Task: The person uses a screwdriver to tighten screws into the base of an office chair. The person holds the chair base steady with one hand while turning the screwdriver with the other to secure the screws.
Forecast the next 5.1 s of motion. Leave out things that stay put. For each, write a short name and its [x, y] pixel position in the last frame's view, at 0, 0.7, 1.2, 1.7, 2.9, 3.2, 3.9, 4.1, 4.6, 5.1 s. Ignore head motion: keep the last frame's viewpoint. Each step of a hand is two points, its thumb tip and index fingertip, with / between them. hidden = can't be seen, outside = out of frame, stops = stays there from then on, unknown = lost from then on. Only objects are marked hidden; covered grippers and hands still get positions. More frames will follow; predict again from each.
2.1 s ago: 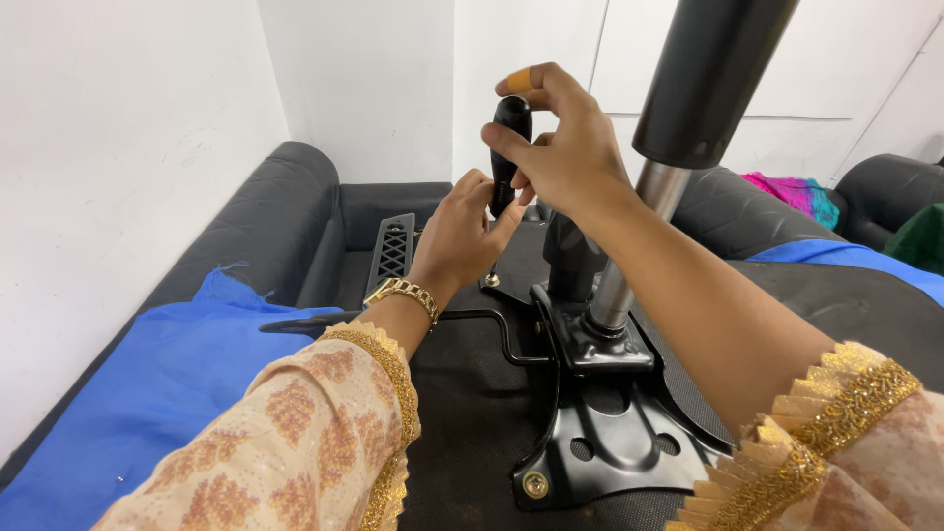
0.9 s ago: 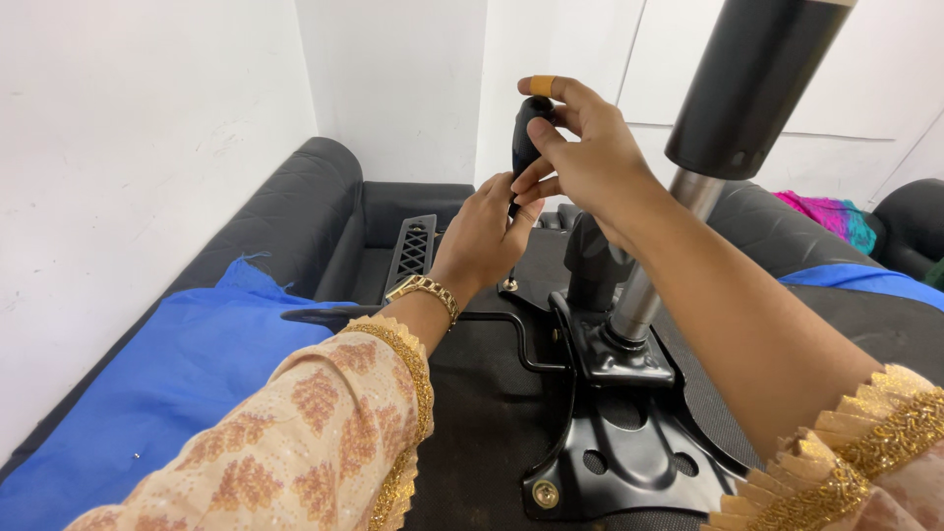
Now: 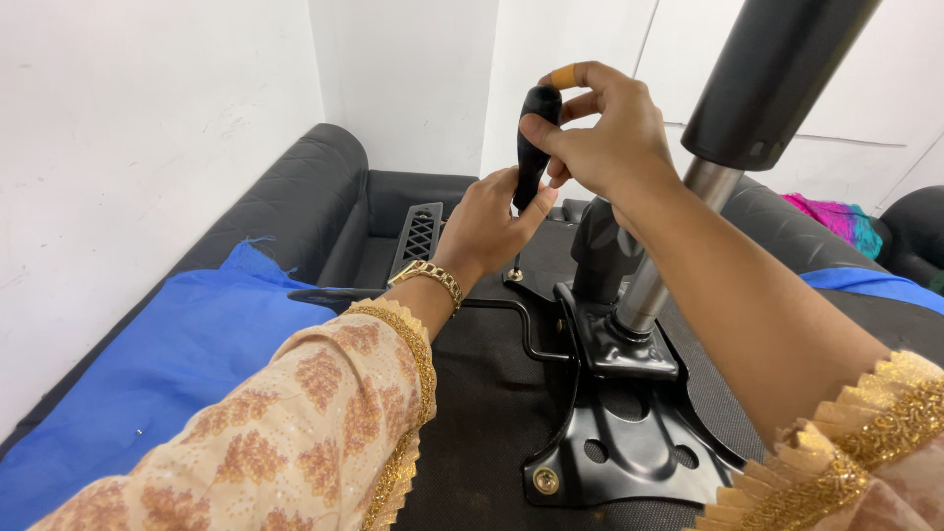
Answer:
left hand: [550, 190]/[530, 199] [548, 189]/[526, 196] [548, 196]/[518, 210] [548, 193]/[521, 192] [548, 196]/[521, 211] [558, 206]/[528, 219] [545, 192]/[528, 191] [551, 187]/[532, 191] [553, 199]/[526, 194] [549, 190]/[530, 205]
right hand: [526, 127]/[546, 90] [530, 115]/[564, 90] [523, 115]/[560, 90] [526, 117]/[559, 88] [528, 107]/[532, 76] [526, 112]/[569, 98] [520, 112]/[544, 81] [528, 114]/[518, 85] [538, 117]/[532, 87] [529, 117]/[520, 87]

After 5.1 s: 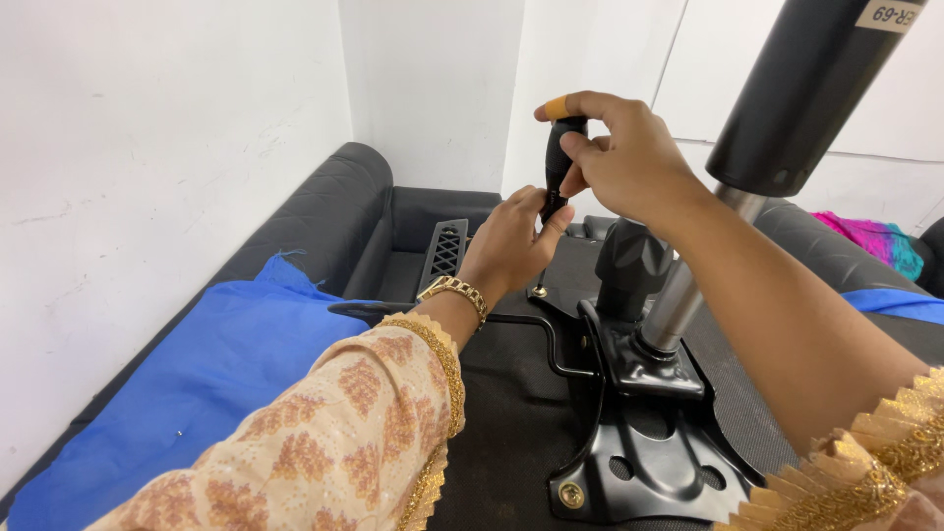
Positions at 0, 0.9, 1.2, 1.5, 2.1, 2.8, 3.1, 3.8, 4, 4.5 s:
left hand: [573, 209]/[553, 222] [583, 206]/[560, 189] [582, 210]/[565, 199] [582, 207]/[569, 196] [574, 208]/[569, 208] [575, 211]/[567, 205] [575, 212]/[565, 207] [572, 214]/[566, 211] [577, 214]/[568, 218] [571, 209]/[570, 206]
right hand: [557, 140]/[548, 111] [572, 134]/[568, 108] [569, 139]/[592, 122] [573, 130]/[567, 107] [569, 151]/[560, 115] [561, 152]/[591, 125] [571, 142]/[570, 116] [571, 149]/[566, 122] [560, 155]/[575, 124] [583, 135]/[565, 109]

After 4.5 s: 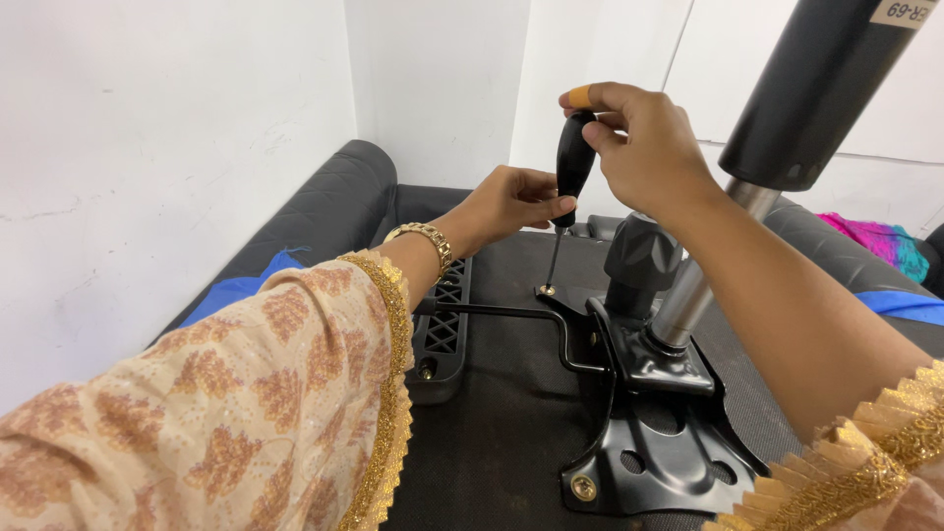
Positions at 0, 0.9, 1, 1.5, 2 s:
right hand: [586, 129]/[568, 103] [583, 128]/[595, 104] [581, 127]/[599, 97] [573, 133]/[561, 89] [588, 136]/[624, 95]

